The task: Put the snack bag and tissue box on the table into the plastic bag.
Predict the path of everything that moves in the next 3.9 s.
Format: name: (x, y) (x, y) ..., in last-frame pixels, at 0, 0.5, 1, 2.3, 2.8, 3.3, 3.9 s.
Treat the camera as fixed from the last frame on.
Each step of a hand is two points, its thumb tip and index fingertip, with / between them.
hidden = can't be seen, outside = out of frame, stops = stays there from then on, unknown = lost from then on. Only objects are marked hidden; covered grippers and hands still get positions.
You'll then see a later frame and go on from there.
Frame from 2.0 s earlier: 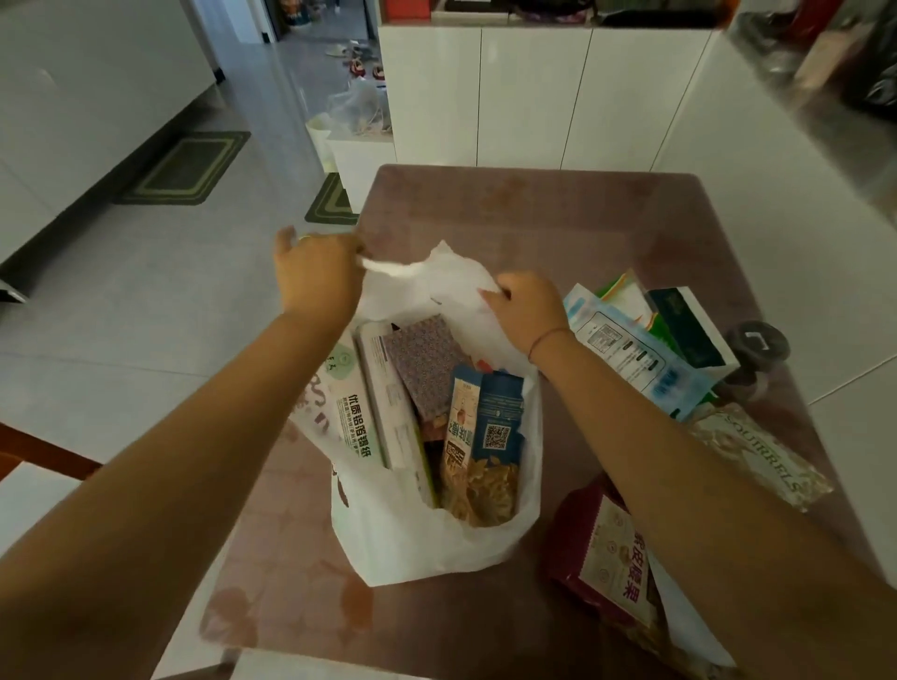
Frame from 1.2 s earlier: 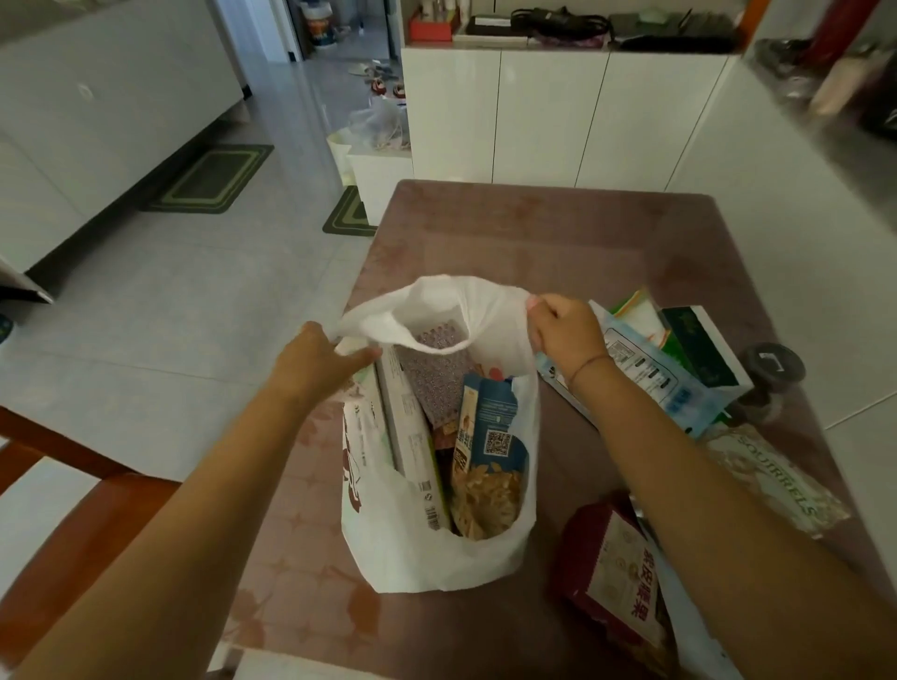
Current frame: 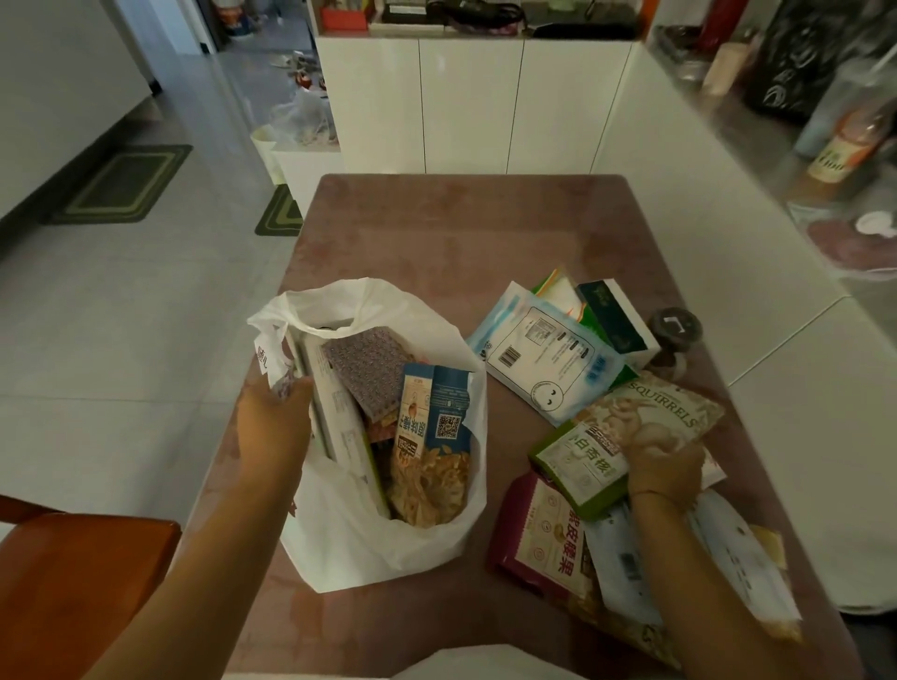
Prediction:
beige and green squirrel nut pouch: (624, 439) (474, 325) (336, 421) (359, 449) stops
light blue and white packet: (547, 353) (547, 353) (547, 353) (544, 371) (542, 376) (410, 341) (317, 440)
left hand: (297, 381)/(301, 387) (270, 366)/(291, 381) (259, 368)/(283, 367) (288, 370)/(308, 379) (283, 371)/(306, 378) (263, 373)/(297, 380) (266, 370)/(292, 376)
right hand: (641, 438)/(682, 444) (504, 345)/(510, 326) (359, 403)/(357, 401) (510, 372)/(555, 328) (533, 360)/(556, 349) (419, 331)/(444, 343) (310, 431)/(335, 406)

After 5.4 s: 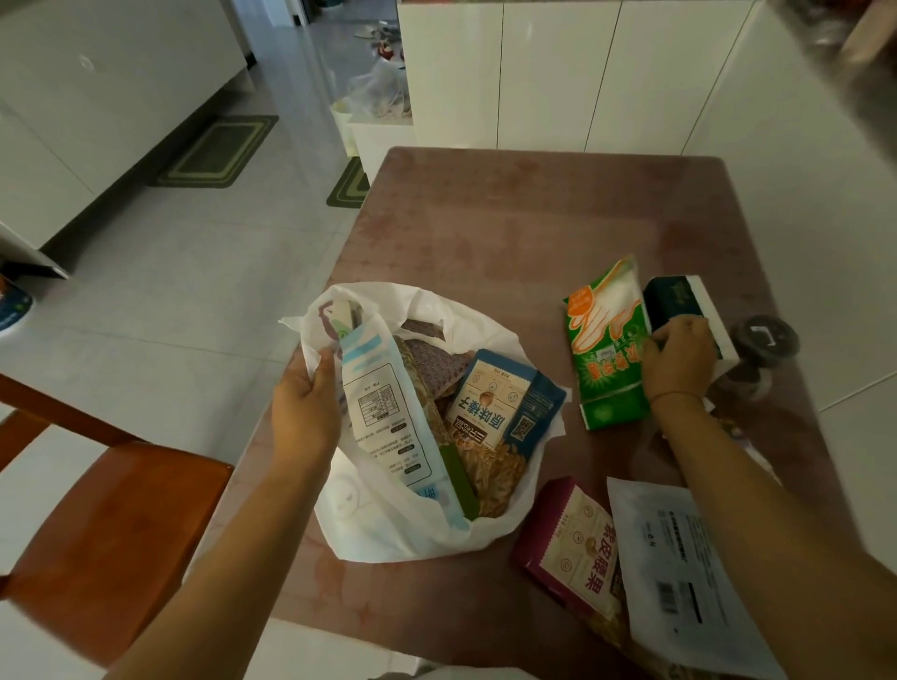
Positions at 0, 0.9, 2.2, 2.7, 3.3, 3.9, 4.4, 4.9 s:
white plastic shopping bag: (432, 428) (413, 432) (408, 432) (423, 429) (479, 372) (446, 381) (432, 376) (451, 379)
green disposable gloves pack: (611, 345) (513, 297) (394, 356) stops
blue hazelnut pouch: (500, 425) (500, 425) (500, 425) (500, 425) (500, 425) (500, 425) (456, 363) (493, 382)
left hand: (327, 343)/(341, 346) (315, 345)/(335, 347) (317, 344)/(345, 362) (347, 341)/(366, 343) (360, 282)/(385, 302) (339, 303)/(359, 321) (352, 303)/(364, 333) (379, 311)/(368, 313)
right hand: (654, 339)/(659, 338) (551, 312)/(546, 304) (588, 380)/(587, 364) (510, 386)/(503, 401) (610, 292)/(613, 308) (562, 298)/(562, 308) (440, 367)/(497, 314) (599, 310)/(601, 306)

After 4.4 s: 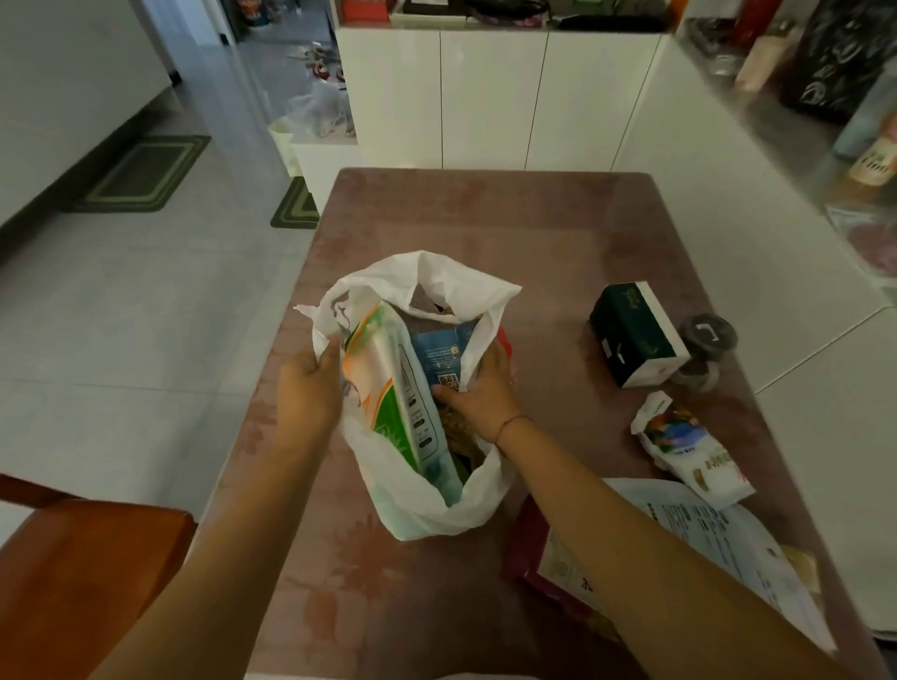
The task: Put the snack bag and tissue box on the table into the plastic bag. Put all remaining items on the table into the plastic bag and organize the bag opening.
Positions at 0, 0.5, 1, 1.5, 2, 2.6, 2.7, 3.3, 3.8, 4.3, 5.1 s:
white plastic shopping bag: (418, 395) (439, 397) (445, 394) (446, 390) (438, 396) (432, 378) (434, 375) (449, 376) (458, 380) (458, 385) (434, 372)
dark green tissue pack: (639, 334) (639, 334) (639, 323) (635, 325) (637, 284) (364, 274) (355, 290) (430, 282) (443, 270) (490, 304) (490, 304)
blue hazelnut pouch: (448, 381) (493, 398) stops
left hand: (332, 328)/(346, 358) (361, 335)/(348, 337) (354, 337)/(347, 341) (336, 328)/(296, 306) (343, 295)/(365, 263) (385, 164)/(385, 173) (393, 161)/(393, 177) (407, 181)/(414, 190) (417, 206)/(417, 207) (403, 307)/(328, 248) (369, 377)/(314, 328)
right hand: (423, 385)/(473, 329) (573, 319)/(571, 315) (608, 350)/(660, 324) (612, 354)/(660, 314) (620, 308)/(667, 293) (462, 317)/(462, 284) (437, 317)/(448, 293) (464, 328)/(486, 275) (440, 354)/(464, 280) (543, 325)/(565, 288) (550, 341)/(555, 376)

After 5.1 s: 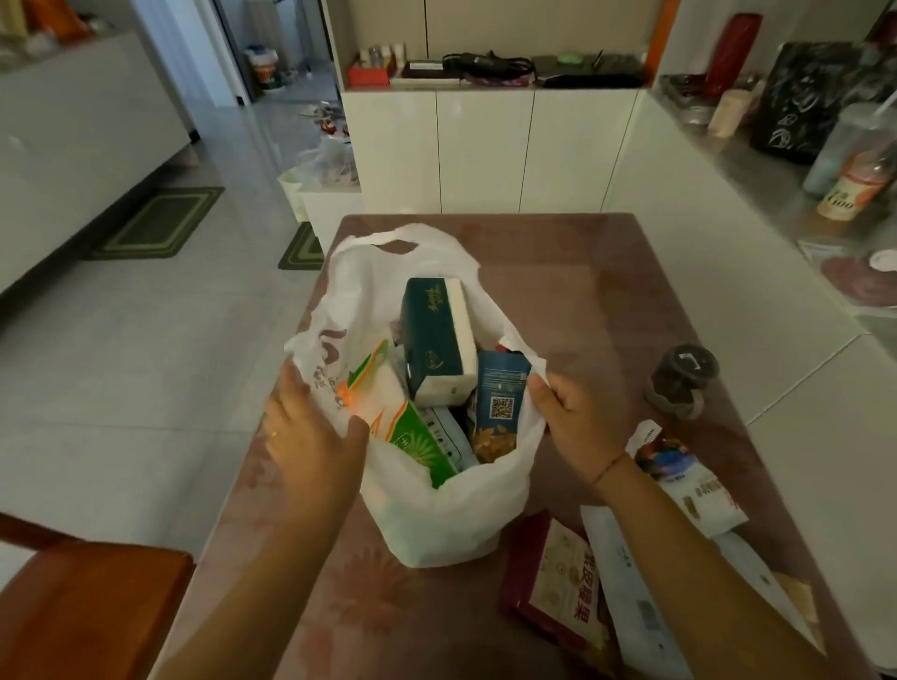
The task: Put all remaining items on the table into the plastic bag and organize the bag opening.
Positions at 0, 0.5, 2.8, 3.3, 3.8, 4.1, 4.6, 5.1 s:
white plastic shopping bag: (423, 404) (433, 404) (447, 427) (454, 434) (459, 440) stops
small white packet with colorful print: (687, 480) (687, 480) (687, 480) (687, 480) (687, 480) (687, 480) (666, 467) (550, 300)
left hand: (364, 409)/(313, 365) (433, 483)/(440, 467) (392, 283)/(376, 290) unknown
right hand: (531, 372)/(536, 406) (545, 380)/(535, 402) (466, 553)/(442, 555) unknown

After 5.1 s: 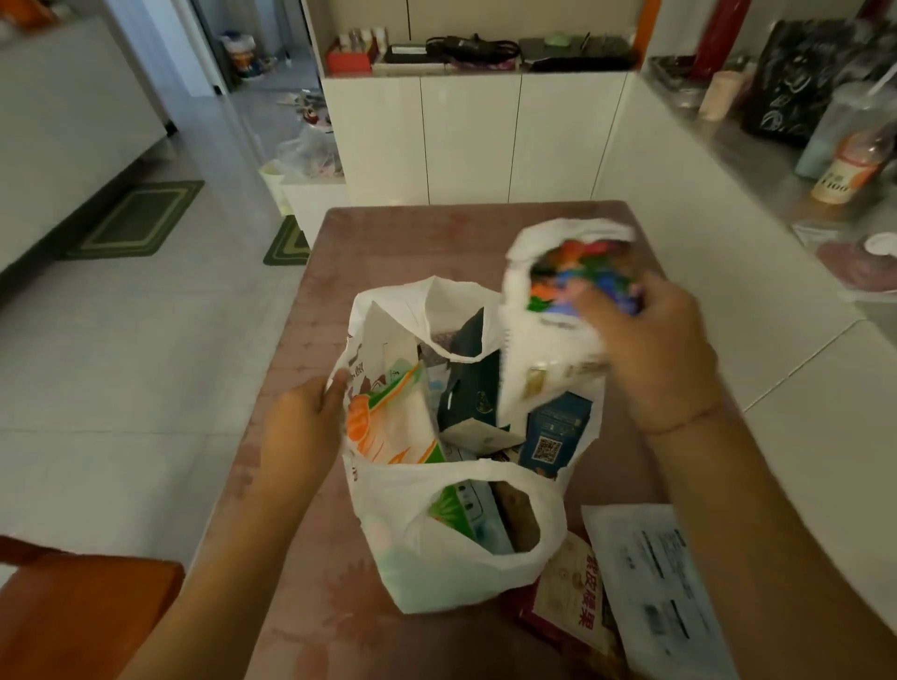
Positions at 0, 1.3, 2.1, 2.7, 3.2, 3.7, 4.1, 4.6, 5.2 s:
small white packet with colorful print: (563, 315) (506, 507) (506, 507) (506, 507) (506, 507) (506, 507) hidden hidden hidden
flat white printed pouch: (659, 592) (688, 606) (609, 319) (418, 417) (416, 418) (433, 428) stops
magenta cashew pouch: (572, 603) (572, 603) (572, 603) hidden hidden (606, 633) (605, 632) (631, 587) (684, 322)
left hand: (343, 365)/(350, 406) (352, 364)/(360, 382) (349, 364)/(355, 400) (353, 361)/(361, 392) (356, 366)/(358, 393) (367, 370)/(371, 397) (361, 375)/(363, 408) (356, 370)/(363, 414) (355, 364)/(364, 387)
right hand: (567, 282)/(578, 284) (636, 574)/(643, 535) (658, 269)/(667, 275) (428, 390)/(466, 318) (409, 463)/(415, 399) (560, 646)/(576, 520) (563, 636)/(569, 513) (600, 602)/(613, 486) (671, 287)/(715, 238)

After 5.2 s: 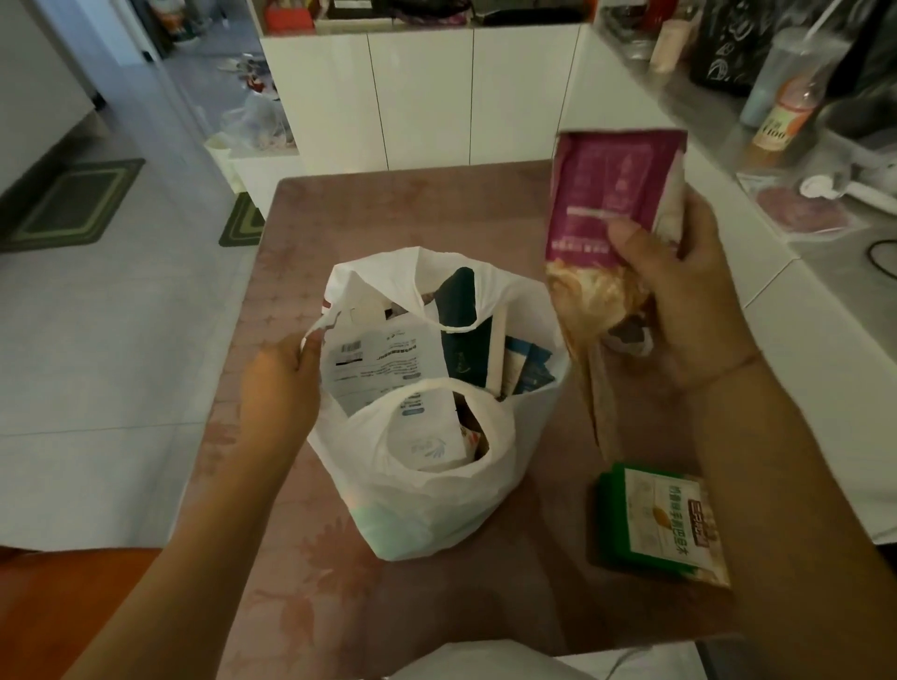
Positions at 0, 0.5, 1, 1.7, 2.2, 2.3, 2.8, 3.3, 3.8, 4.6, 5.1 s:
magenta cashew pouch: (610, 252) (407, 372) (397, 416) (454, 377) (409, 362) (403, 345) (394, 359) (392, 346) (385, 351) (394, 332) (394, 332)
left hand: (310, 327)/(323, 351) (306, 315)/(317, 343) (257, 324)/(286, 346) (381, 307)/(382, 296) (376, 228)/(372, 238) (386, 298)/(380, 277) (330, 258)/(337, 275) (417, 481)/(408, 416) (402, 448)/(401, 447) (352, 333)/(326, 330) (346, 345)/(346, 341)
right hand: (599, 220)/(644, 175) (361, 333)/(433, 261) (410, 405)/(416, 315) (477, 365)/(498, 293) (431, 340)/(435, 280) (423, 319)/(429, 269) (385, 395)/(392, 313) (417, 400)/(404, 328) (416, 422)/(383, 364) (588, 330)/(632, 303) (601, 316)/(655, 273)

